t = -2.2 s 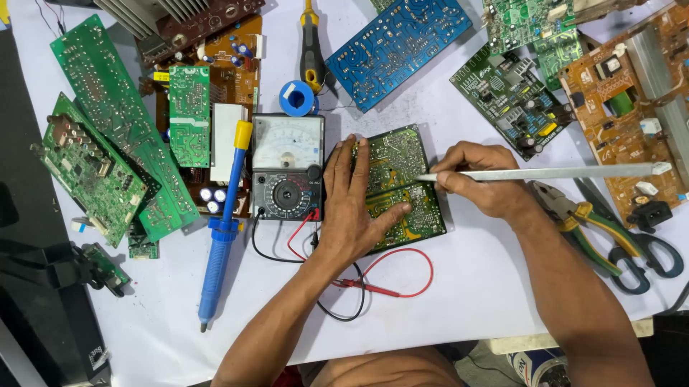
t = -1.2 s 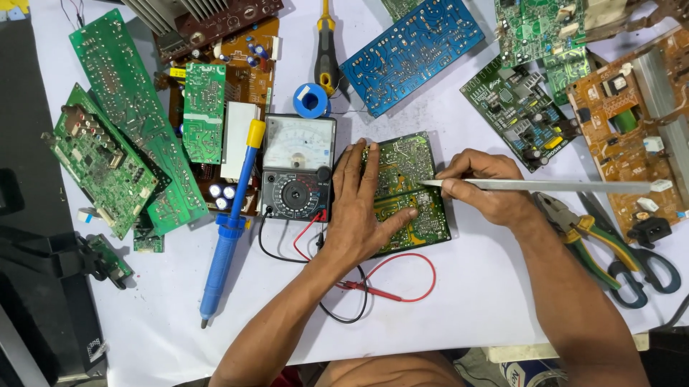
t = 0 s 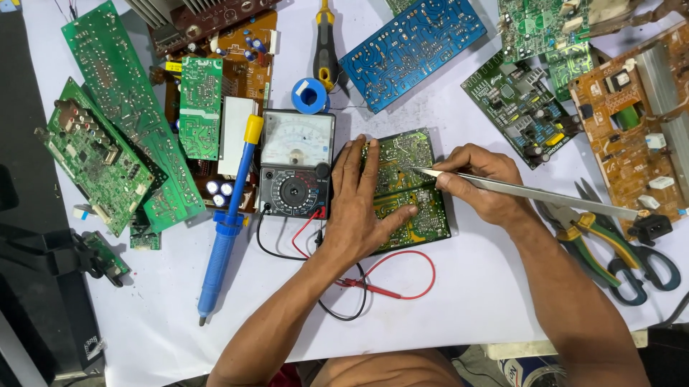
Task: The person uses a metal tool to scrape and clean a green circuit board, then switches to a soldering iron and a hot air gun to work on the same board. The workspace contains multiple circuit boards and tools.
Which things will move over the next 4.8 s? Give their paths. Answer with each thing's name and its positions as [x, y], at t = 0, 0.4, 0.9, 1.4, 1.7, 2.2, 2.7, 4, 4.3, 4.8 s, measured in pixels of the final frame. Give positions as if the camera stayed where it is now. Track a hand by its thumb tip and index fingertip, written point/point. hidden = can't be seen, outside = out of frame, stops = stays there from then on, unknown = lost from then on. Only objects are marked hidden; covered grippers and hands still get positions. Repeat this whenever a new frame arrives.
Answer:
long metal tweezers: [529, 192] [541, 183] [544, 180] [542, 184] [551, 180] [540, 183] [544, 180] [545, 180] [546, 177] [543, 184]
right hand: [440, 176]/[441, 170] [446, 176]/[447, 176] [450, 173]/[451, 175] [454, 158]/[453, 156] [455, 162]/[456, 164] [447, 176]/[447, 176] [448, 169]/[449, 171] [448, 174]/[450, 174] [449, 177]/[450, 177] [447, 173]/[447, 172]

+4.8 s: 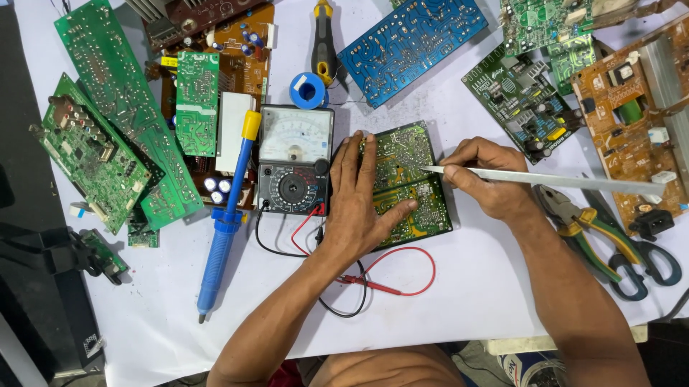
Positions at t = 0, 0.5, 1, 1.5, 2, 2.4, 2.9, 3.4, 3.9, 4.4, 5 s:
long metal tweezers: [544, 180] [541, 177] [534, 182] [538, 180] [535, 183] [537, 181] [539, 175] [548, 136] [548, 148] [551, 152] [547, 162]
left hand: [415, 200]/[370, 132] [415, 201]/[371, 133] [416, 200]/[371, 132] [416, 201]/[371, 133] [416, 201]/[371, 133] [415, 201]/[371, 133] [445, 237]/[455, 209] [556, 379]/[592, 360] [561, 369]/[603, 362] [577, 382]/[611, 371] [570, 378]/[608, 369]
right hand: [447, 169]/[446, 168] [444, 171]/[445, 170] [442, 166]/[444, 162] [450, 156]/[450, 153] [447, 155]/[449, 151] [449, 155]/[451, 153] [450, 157]/[452, 156] [451, 147]/[450, 151] [450, 153]/[454, 154] stops

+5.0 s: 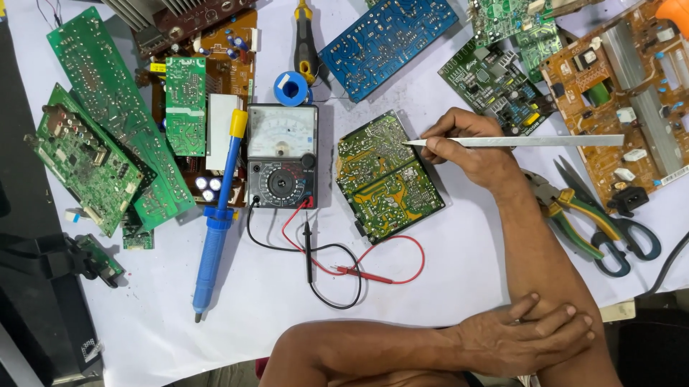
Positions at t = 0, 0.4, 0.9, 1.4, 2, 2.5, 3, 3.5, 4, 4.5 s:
green circuit board with yellow traces: [388, 175] [388, 175] [373, 186] [377, 186] [380, 186] [383, 186] [383, 187] [384, 186] [384, 186] [382, 193]
right hand: [429, 142]/[426, 140] [433, 145]/[432, 142] [437, 146]/[434, 142] [432, 155]/[428, 151] [428, 153]/[426, 149] [427, 156]/[427, 152] [427, 149]/[428, 146] [425, 153]/[424, 149] stops

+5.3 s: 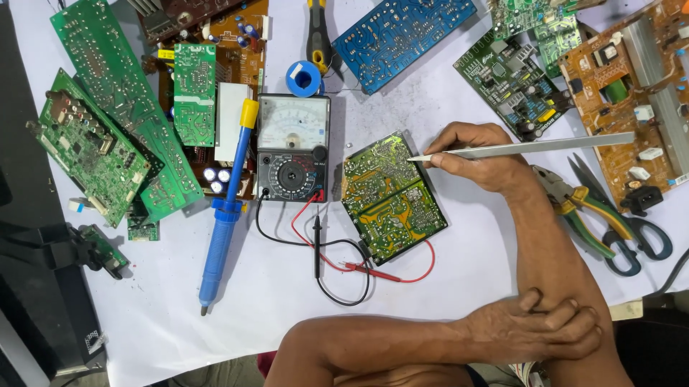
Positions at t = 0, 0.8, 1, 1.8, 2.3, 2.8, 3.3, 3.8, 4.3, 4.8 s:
long metal tweezers: [521, 148] [515, 148] [513, 147] [525, 151] [529, 150] [528, 153] [525, 152] [500, 171] [496, 167] [492, 174]
green circuit board with yellow traces: [392, 196] [392, 196] [389, 196] [393, 173] stops
left hand: [563, 334]/[595, 332] [575, 330]/[594, 322] [482, 250]/[477, 209] [419, 201]/[375, 131] stops
right hand: [434, 160]/[431, 155] [431, 161]/[429, 153] [427, 157]/[425, 151] [426, 156]/[424, 146] [434, 156]/[434, 151] [429, 157]/[428, 150] [425, 159]/[424, 153] [414, 158]/[415, 146] [412, 162]/[412, 151] [410, 160]/[409, 148]

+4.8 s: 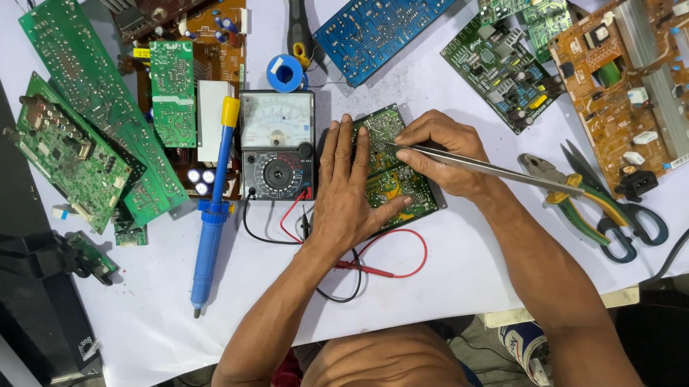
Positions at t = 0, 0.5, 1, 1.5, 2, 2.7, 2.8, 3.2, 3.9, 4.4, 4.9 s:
long metal tweezers: [483, 167] [488, 161] [474, 165] [479, 166] [494, 168] [506, 154] [498, 160] [504, 156] [503, 153] [513, 150] [513, 148]
left hand: [411, 197]/[367, 128] [412, 197]/[366, 128] [412, 197]/[366, 128] [412, 196]/[366, 127] [411, 197]/[367, 128] [411, 197]/[367, 128] [411, 197]/[367, 128] [411, 196]/[365, 128] [411, 196]/[365, 128] [412, 197]/[366, 128] [397, 187]/[366, 137]
right hand: [400, 155]/[399, 142] [402, 153]/[402, 141] [395, 156]/[395, 137] [396, 151]/[396, 136] [406, 151]/[403, 144] [414, 148]/[412, 144] [410, 148]/[408, 142] [410, 148]/[409, 144] [411, 149]/[409, 142] [417, 149]/[417, 142] [417, 151]/[416, 142]

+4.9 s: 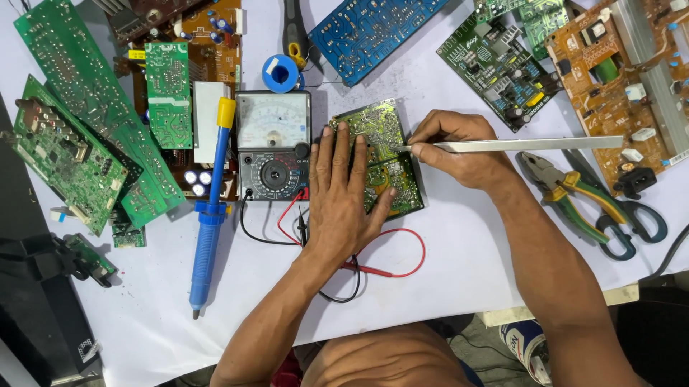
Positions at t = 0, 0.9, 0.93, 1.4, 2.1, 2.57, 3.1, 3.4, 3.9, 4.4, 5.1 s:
long metal tweezers: [509, 145] [511, 144] [512, 143] [512, 145] [510, 148] [503, 143] [500, 149] [495, 151] [503, 149] [496, 159] [515, 136]

